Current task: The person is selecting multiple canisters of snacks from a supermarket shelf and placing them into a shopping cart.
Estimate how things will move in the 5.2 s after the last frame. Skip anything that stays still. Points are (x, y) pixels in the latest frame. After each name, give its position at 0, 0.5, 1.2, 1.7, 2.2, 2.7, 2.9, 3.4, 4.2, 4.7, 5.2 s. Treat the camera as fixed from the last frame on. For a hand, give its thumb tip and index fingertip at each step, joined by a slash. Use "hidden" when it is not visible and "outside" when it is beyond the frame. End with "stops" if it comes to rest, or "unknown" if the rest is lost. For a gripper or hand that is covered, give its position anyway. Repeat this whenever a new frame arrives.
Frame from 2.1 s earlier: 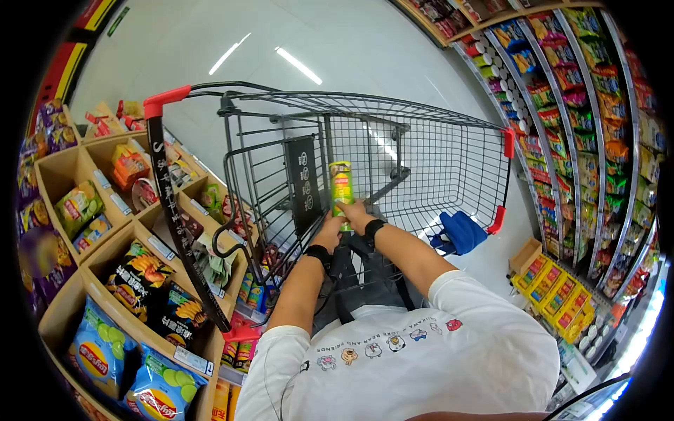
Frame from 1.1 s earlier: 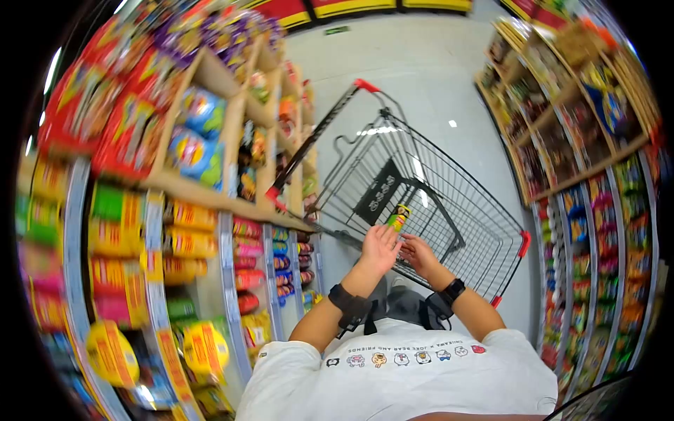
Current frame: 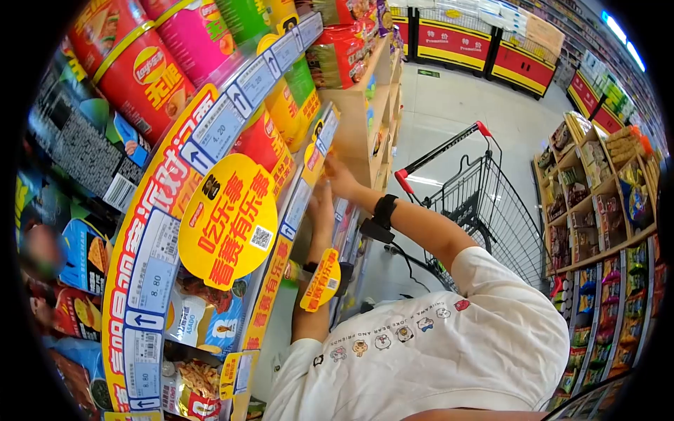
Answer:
yellow chip canister: (351, 180) (381, 185) (483, 267) (471, 260) (466, 258) stops
green chip canister: hidden hidden hidden hidden hidden (285, 283) (318, 305) (495, 273) (492, 256) (484, 265) (484, 265)
left hand: (327, 182)/(305, 175) (404, 208)/(373, 182) (492, 255)/(487, 261) (481, 259)/(476, 267) (383, 296)/(368, 287) (303, 301)/(264, 292) (351, 317)/(313, 311) (504, 262)/(497, 244) (495, 256)/(487, 255) (386, 248)/(382, 239) (325, 188)/(310, 178)
right hand: (314, 184)/(317, 158) (374, 203)/(380, 179) (485, 258)/(482, 263) (471, 263)/(468, 271) (414, 262)/(411, 254) (306, 298)/(292, 279) (327, 317)/(314, 293) (486, 288)/(500, 261) (486, 271)/(482, 279) (426, 235)/(423, 230) (335, 169)/(340, 145)

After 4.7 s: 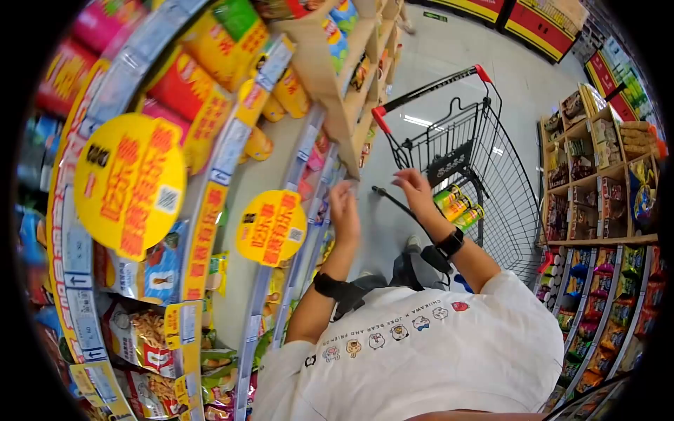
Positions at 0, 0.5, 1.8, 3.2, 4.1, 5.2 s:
yellow chip canister: hidden hidden (274, 114) (365, 191) (487, 249) (474, 237)
yellow chip canister: (290, 93) (294, 93) (301, 107) (393, 243) (517, 272) (488, 249)
left hand: (348, 193)/(345, 183) (277, 128)/(264, 117) (274, 112)/(282, 105) (363, 209)/(349, 171) (507, 230)/(507, 235) (484, 231)/(473, 226)
right hand: (398, 182)/(396, 176) (295, 106)/(300, 80) (296, 124)/(291, 78) (375, 255)/(396, 201) (536, 253)/(525, 249) (482, 246)/(484, 249)

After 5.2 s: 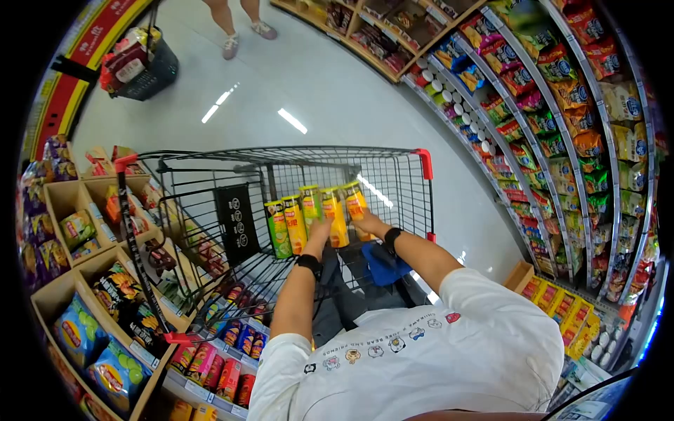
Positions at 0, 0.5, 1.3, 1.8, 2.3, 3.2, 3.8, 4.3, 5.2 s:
yellow chip canister: (335, 217) (331, 245) stops
yellow chip canister: (357, 207) (352, 236) stops
yellow chip canister: outside outside outside outside outside outside outside (214, 403) (361, 299)
left hand: (332, 217)/(321, 217) (329, 269)/(327, 261) outside outside outside outside outside outside (320, 326)/(299, 313)
right hand: (349, 222)/(355, 212) (359, 270)/(357, 258) (335, 414)/(329, 414) outside (287, 413)/(279, 413) outside outside outside/(205, 411) (352, 317)/(356, 289)

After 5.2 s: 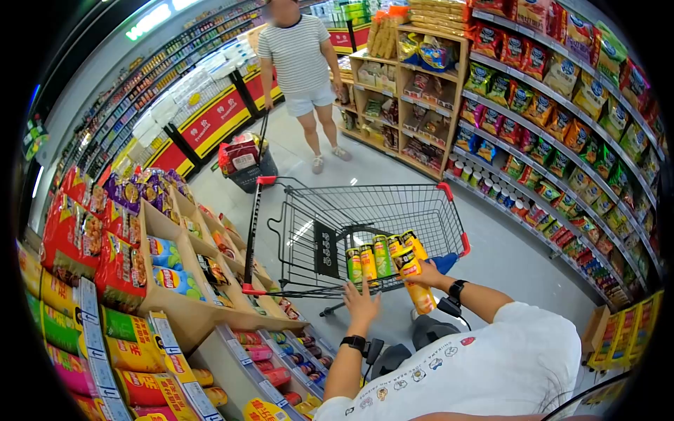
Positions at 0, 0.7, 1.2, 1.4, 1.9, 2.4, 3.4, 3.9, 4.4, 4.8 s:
yellow chip canister: (415, 246) (415, 246) (415, 246) (415, 246) (415, 246) (395, 260) (394, 252) stops
yellow chip canister: (414, 279) (419, 269) (441, 247) (430, 251) (417, 265) (413, 275) (407, 246) stops
blue cloth: (444, 263) (444, 263) (444, 263) (444, 263) (444, 263) (444, 263) (418, 251) (415, 278) stops
left hand: (379, 295)/(364, 278) (401, 274)/(391, 269) (422, 268)/(423, 271) (419, 251)/(424, 256) (406, 258)/(416, 265) (400, 275)/(390, 277) (419, 260)/(410, 249) (414, 323)/(403, 319) outside/(328, 414) outside
right hand: (405, 281)/(408, 266) (420, 258)/(412, 261) (442, 232)/(435, 235) (430, 237)/(425, 239) (409, 259)/(420, 263) (408, 273)/(418, 274) (424, 263)/(423, 256) (425, 269)/(417, 254) (350, 382)/(337, 380) (273, 403)/(262, 400)

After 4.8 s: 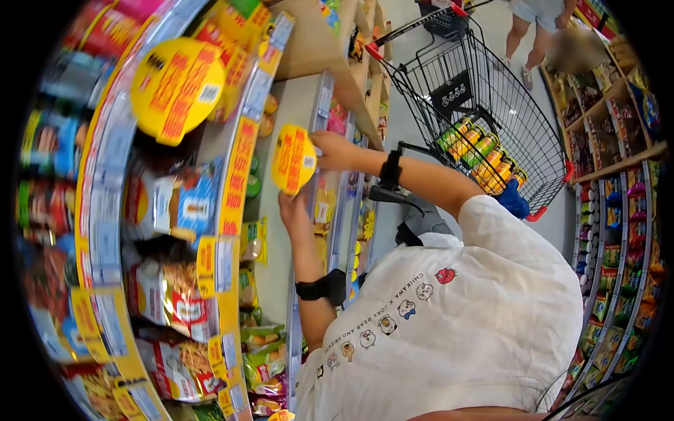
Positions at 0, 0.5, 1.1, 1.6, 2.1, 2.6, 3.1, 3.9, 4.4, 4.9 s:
yellow chip canister: (270, 104) (270, 104) (260, 100) (262, 99) (273, 74) (282, 70) (282, 73) (290, 88) (296, 99) (320, 114)
yellow chip canister: (264, 126) (264, 126) (263, 116) (271, 104) (275, 88) (280, 117) stops
left hand: (299, 191)/(291, 179) (268, 127)/(243, 128) (261, 115)/(244, 121) (265, 106)/(251, 113) (287, 104)/(268, 101) (246, 137)/(240, 136) unknown
right hand: (311, 156)/(305, 146) (293, 91)/(288, 79) (263, 102)/(254, 88) (266, 103)/(262, 93) (288, 81)/(288, 68) (297, 79)/(295, 58) (296, 81)/(293, 60) (277, 92)/(269, 74) (299, 104)/(286, 83) (322, 117)/(307, 85)

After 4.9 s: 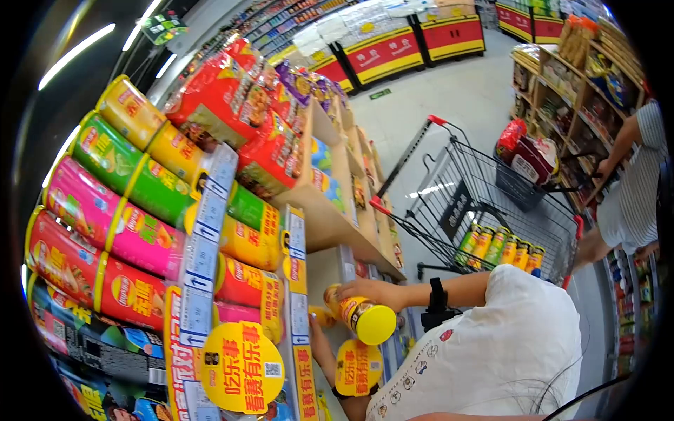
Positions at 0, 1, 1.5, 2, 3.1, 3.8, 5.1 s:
yellow chip canister: (358, 313) (480, 231) (506, 236) (476, 229) (471, 223) (470, 225) (499, 217)
right hand: (363, 319)/(342, 296) (478, 228)/(472, 234) (505, 231)/(498, 239) (474, 234)/(479, 236) (499, 231)/(504, 225) (520, 248)/(524, 246) (518, 229)/(522, 227)

